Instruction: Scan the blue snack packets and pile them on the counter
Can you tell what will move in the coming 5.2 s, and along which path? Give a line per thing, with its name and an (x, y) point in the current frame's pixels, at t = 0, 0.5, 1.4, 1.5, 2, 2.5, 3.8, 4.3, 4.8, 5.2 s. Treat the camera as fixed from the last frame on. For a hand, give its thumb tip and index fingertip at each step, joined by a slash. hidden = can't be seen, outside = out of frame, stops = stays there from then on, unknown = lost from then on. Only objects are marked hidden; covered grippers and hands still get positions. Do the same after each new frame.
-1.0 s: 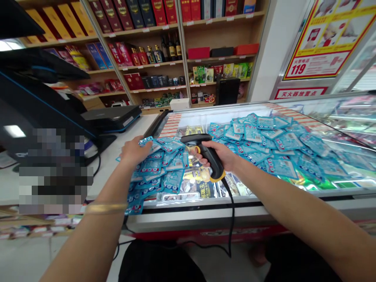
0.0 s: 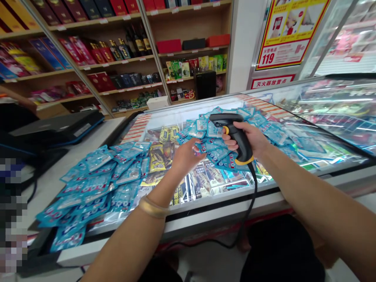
black and yellow barcode scanner: (237, 134) (234, 138) (232, 144) (231, 144) (231, 143) (174, 151) (250, 133) (246, 138) (246, 138) (244, 143)
blue snack packet: (201, 148) (199, 143) (186, 140) (186, 140) (183, 138) (97, 148) (96, 159) stops
blue snack packet: hidden hidden hidden hidden hidden hidden (216, 133) (215, 134) (216, 138) (202, 127)
left hand: (203, 155)/(201, 145) (188, 138)/(190, 137) (183, 140)/(180, 130) (183, 141)/(180, 130) (181, 138)/(178, 128) (102, 147)/(102, 141) (208, 139)/(205, 133) (205, 138)/(208, 137) (212, 144)/(209, 141) (200, 136)/(198, 132)
right hand: (230, 125)/(226, 130) (227, 129)/(224, 134) (224, 137)/(220, 143) (224, 138)/(220, 143) (224, 135)/(220, 140) (164, 143)/(162, 150) (245, 125)/(240, 129) (240, 129)/(236, 133) (240, 129)/(235, 134) (238, 135)/(233, 140)

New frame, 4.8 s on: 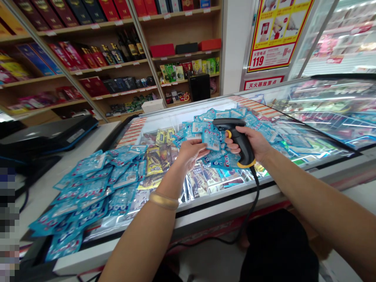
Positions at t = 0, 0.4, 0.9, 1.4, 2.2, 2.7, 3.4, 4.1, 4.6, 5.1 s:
black and yellow barcode scanner: (239, 137) (237, 142) (236, 144) (226, 143) (172, 162) (213, 134) (222, 138) (222, 138) (222, 143) (222, 142)
blue snack packet: (211, 139) (196, 128) (197, 130) (170, 126) (99, 163) (92, 166) stops
blue snack packet with navy label: hidden hidden hidden hidden hidden hidden (193, 134) (189, 141) (180, 131) (182, 132)
left hand: (207, 145)/(204, 142) (195, 137)/(193, 134) (195, 138)/(192, 135) (170, 136)/(164, 128) (112, 165)/(108, 157) (169, 141)/(167, 135) (190, 141)/(184, 140) (188, 138)/(184, 138) (178, 134)/(173, 133) (178, 135)/(173, 133)
right hand: (233, 129)/(229, 134) (231, 134)/(227, 140) (229, 137)/(227, 143) (218, 135)/(214, 141) (163, 154)/(161, 162) (206, 126)/(203, 131) (215, 130)/(212, 136) (216, 131)/(213, 135) (214, 135)/(211, 140) (214, 135)/(212, 141)

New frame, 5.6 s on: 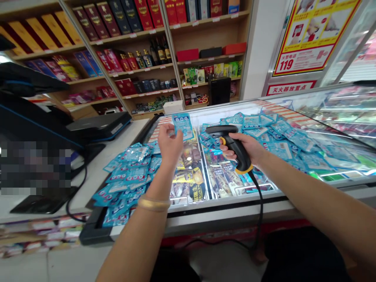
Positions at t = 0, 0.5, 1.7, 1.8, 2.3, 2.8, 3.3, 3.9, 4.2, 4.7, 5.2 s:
black and yellow barcode scanner: (234, 145) (200, 163) (273, 146) (270, 145) (268, 151) (267, 152) (233, 151) (196, 161) (202, 158) (254, 139) (259, 141)
blue snack packet with navy label: (183, 126) (131, 156) (132, 157) (132, 157) (132, 157) (132, 157) (132, 157) hidden hidden hidden hidden
blue snack packet with red label: hidden hidden (231, 143) (229, 143) (218, 133) (219, 133) (174, 127) (137, 155) (137, 152) (132, 158) (132, 158)
left hand: (178, 131)/(173, 128) (150, 164)/(147, 152) (228, 145)/(221, 142) (230, 147)/(222, 145) (216, 136)/(210, 140) (217, 136)/(211, 140) (172, 135)/(169, 138) (151, 167)/(150, 154) (153, 162)/(149, 146) (210, 142)/(206, 133) (214, 142)/(214, 141)
right hand: (226, 137)/(223, 141) (191, 156)/(189, 162) (265, 137)/(259, 141) (264, 138)/(258, 142) (261, 143)/(255, 147) (259, 144)/(254, 149) (225, 143)/(222, 148) (187, 154)/(185, 159) (194, 149)/(191, 155) (249, 132)/(244, 135) (253, 132)/(248, 136)

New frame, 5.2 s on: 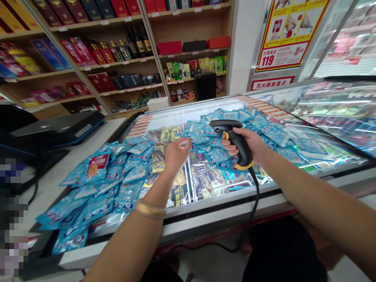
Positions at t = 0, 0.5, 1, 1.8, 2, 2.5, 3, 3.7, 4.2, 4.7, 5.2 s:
black and yellow barcode scanner: (236, 139) (234, 147) (233, 150) (206, 151) (183, 159) (178, 161) (235, 143) (261, 155) (261, 156) (254, 163) (232, 160)
blue snack packet with navy label: (191, 142) (187, 140) (187, 141) (126, 138) (114, 162) (113, 158) (122, 166) stops
blue snack packet with navy label: hidden hidden hidden hidden hidden hidden hidden (211, 160) (203, 162) (196, 156) (183, 152)
left hand: (193, 142)/(193, 141) (185, 138)/(176, 132) (184, 137)/(177, 132) (130, 138)/(131, 133) (125, 164)/(121, 149) (129, 164)/(121, 149) (189, 149)/(185, 137) (208, 162)/(214, 156) (200, 148)/(199, 151) (196, 144)/(186, 141) (184, 139)/(175, 136)
right hand: (230, 131)/(226, 135) (227, 139)/(222, 145) (225, 143)/(222, 148) (198, 144)/(194, 149) (174, 151)/(172, 157) (169, 152)/(167, 158) (228, 134)/(224, 139) (254, 146)/(249, 149) (255, 148)/(247, 153) (245, 156)/(240, 162) (222, 155)/(219, 162)

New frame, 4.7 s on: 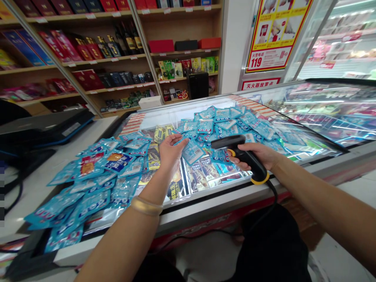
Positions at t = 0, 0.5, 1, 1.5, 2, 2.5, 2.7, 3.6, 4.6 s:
black and yellow barcode scanner: (244, 155) (225, 153) (218, 151) (178, 168) (201, 157) (270, 149) (266, 150) (258, 149) (217, 148)
blue snack packet with navy label: (191, 150) (178, 147) (165, 144) (67, 190) (67, 187) stops
blue snack packet with red label: hidden hidden hidden hidden hidden (236, 156) (234, 157) hidden (142, 131)
left hand: (190, 139)/(181, 137) (179, 135)/(170, 133) (163, 132)/(156, 129) (120, 173)/(112, 159) (134, 155)/(129, 141) (231, 157)/(227, 145) (231, 162)/(224, 147) unknown
right hand: (237, 149)/(232, 154) (215, 148)/(213, 155) (210, 145)/(207, 151) (167, 162)/(168, 170) (192, 150)/(190, 156) (263, 140)/(256, 143) (259, 141)/(253, 145) (252, 141)/(246, 144) (208, 140)/(204, 146)

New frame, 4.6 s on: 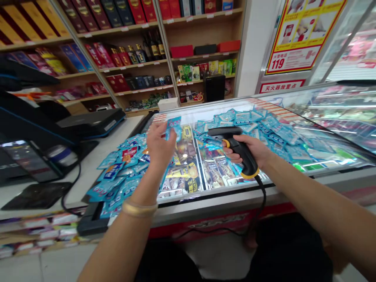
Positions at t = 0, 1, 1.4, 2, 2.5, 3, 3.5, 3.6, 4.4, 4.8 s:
black and yellow barcode scanner: (239, 146) (235, 151) (289, 149) (281, 152) (267, 157) (262, 154) (202, 160) (202, 163) (259, 150) (299, 150)
blue snack packet with red label: (173, 128) (123, 161) (123, 161) (123, 161) (123, 161) (123, 161) hidden hidden hidden hidden
blue snack packet with navy label: hidden hidden (238, 152) (221, 147) (217, 143) (213, 142) (136, 146) (128, 156) (122, 160) (122, 160)
left hand: (172, 130)/(175, 125) (176, 152)/(173, 140) (240, 157)/(230, 150) (223, 142)/(213, 138) (216, 136)/(209, 133) (210, 133)/(204, 131) (141, 151)/(138, 145) (145, 160)/(142, 153) (209, 148)/(210, 139) (257, 162)/(250, 149)
right hand: (231, 139)/(226, 144) (228, 143)/(224, 148) (283, 140)/(276, 143) (274, 144)/(267, 147) (257, 149)/(252, 154) (253, 146)/(248, 151) (195, 153)/(193, 159) (193, 156)/(191, 162) (251, 141)/(246, 145) (292, 142)/(284, 146)

